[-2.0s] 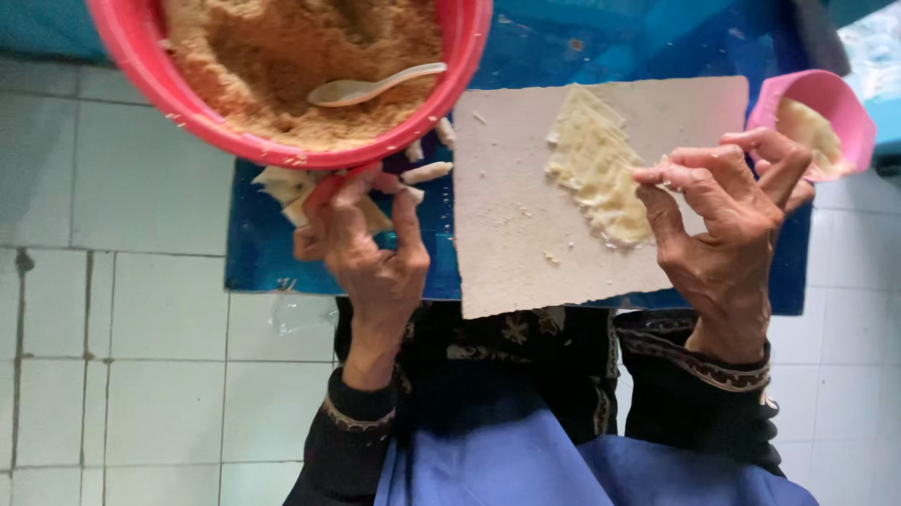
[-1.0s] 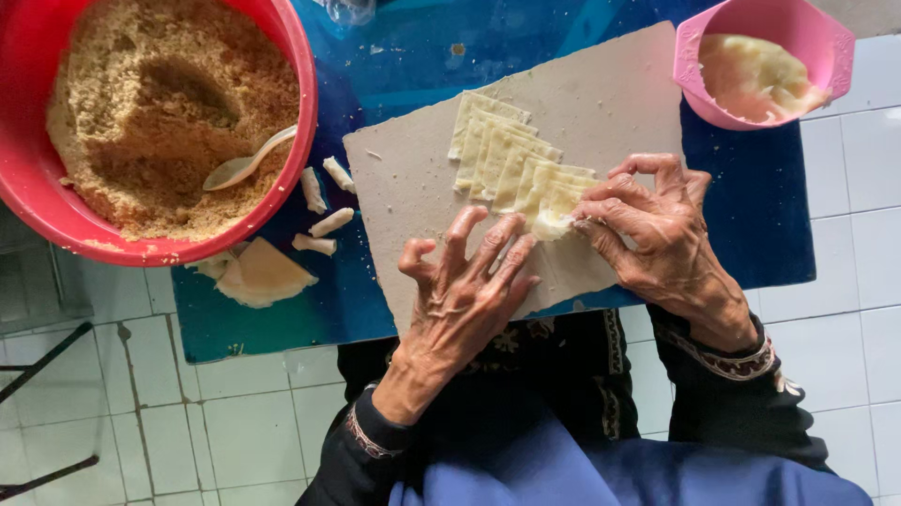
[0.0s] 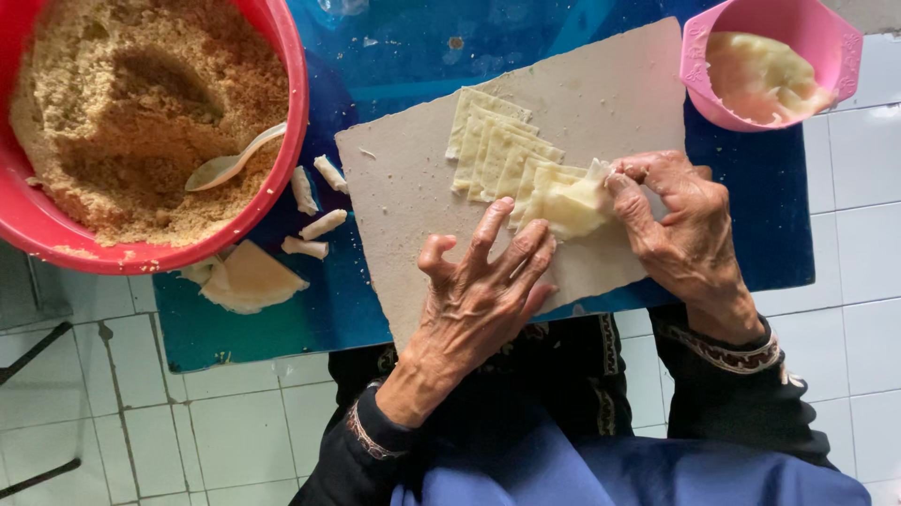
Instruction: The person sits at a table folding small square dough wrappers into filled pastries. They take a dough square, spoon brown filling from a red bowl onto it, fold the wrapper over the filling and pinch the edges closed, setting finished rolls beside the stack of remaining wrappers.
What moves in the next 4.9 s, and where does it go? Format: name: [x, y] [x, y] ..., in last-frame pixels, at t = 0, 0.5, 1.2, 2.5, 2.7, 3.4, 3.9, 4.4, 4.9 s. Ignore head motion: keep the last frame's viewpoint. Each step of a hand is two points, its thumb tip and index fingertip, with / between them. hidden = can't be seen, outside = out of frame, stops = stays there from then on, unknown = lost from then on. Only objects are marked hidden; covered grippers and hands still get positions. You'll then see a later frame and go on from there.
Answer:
pale dough wrapper: [588, 194] [645, 137] [459, 267] [467, 270] stops
white plastic spoon: [234, 162] [234, 162] [234, 162] [179, 172] [178, 157] [350, 172] [476, 255] [462, 266] [465, 263]
left hand: [544, 284]/[546, 240] [536, 293]/[542, 250] [407, 302]/[408, 300] [410, 330]/[387, 288] [407, 321]/[383, 281] [412, 318]/[384, 282] [422, 317]/[395, 280] stops
right hand: [613, 183]/[615, 173] [668, 124]/[656, 130] [450, 321]/[443, 292] [161, 174]/[172, 157] [149, 154]/[165, 146] [382, 153]/[367, 157] [511, 243]/[498, 237] [499, 260]/[483, 256] [500, 260]/[486, 255]

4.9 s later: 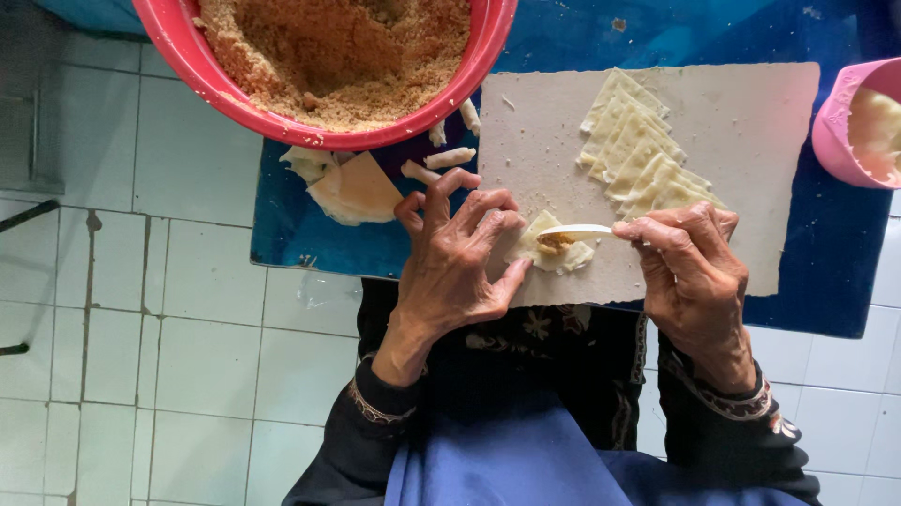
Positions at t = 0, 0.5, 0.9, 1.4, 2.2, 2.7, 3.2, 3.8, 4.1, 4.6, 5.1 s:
white plastic spoon: [586, 231] [583, 230] [602, 204] [414, 50] [561, 234] [577, 249] [588, 243] [585, 250] [615, 221] [366, 73] [366, 73]
left hand: [524, 267]/[515, 230] [522, 270]/[517, 228] [514, 269]/[505, 232] [510, 264]/[489, 255] [500, 265]/[480, 252] [508, 263]/[482, 251] [503, 262]/[484, 249] [501, 262]/[482, 250] [503, 264]/[487, 248] [506, 264]/[492, 237] [523, 273]/[511, 251]
right hand: [627, 235]/[622, 225] [623, 233]/[618, 223] [656, 202]/[635, 194] [446, 45]/[421, 26] [603, 246]/[579, 234] [623, 257]/[600, 258] [624, 252]/[615, 244] [617, 275]/[610, 267] [657, 239]/[647, 232] [477, 191]/[469, 143] [593, 266]/[609, 247]

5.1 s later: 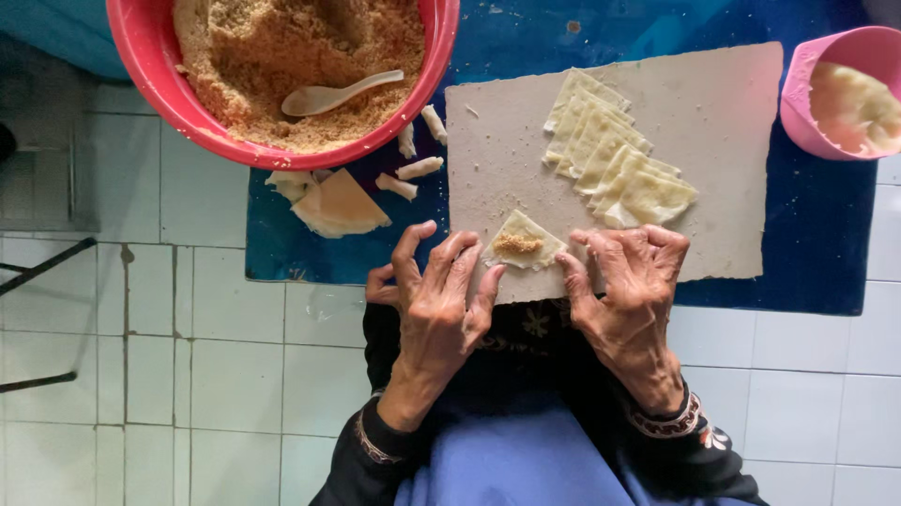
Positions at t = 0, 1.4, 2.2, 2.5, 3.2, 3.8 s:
pale dough wrapper: [522, 242] [522, 234] [519, 227] [518, 229] [516, 222] [517, 218]
left hand: [495, 271]/[479, 250] [506, 254]/[513, 242] [503, 251]/[509, 240] [505, 250]/[511, 239] [506, 235]/[510, 226] [506, 240]/[515, 226]
right hand: [562, 259]/[574, 240] [538, 253]/[545, 236] [537, 261]/[530, 241] [536, 250]/[525, 223] [531, 243]/[530, 227] [534, 247]/[520, 225]

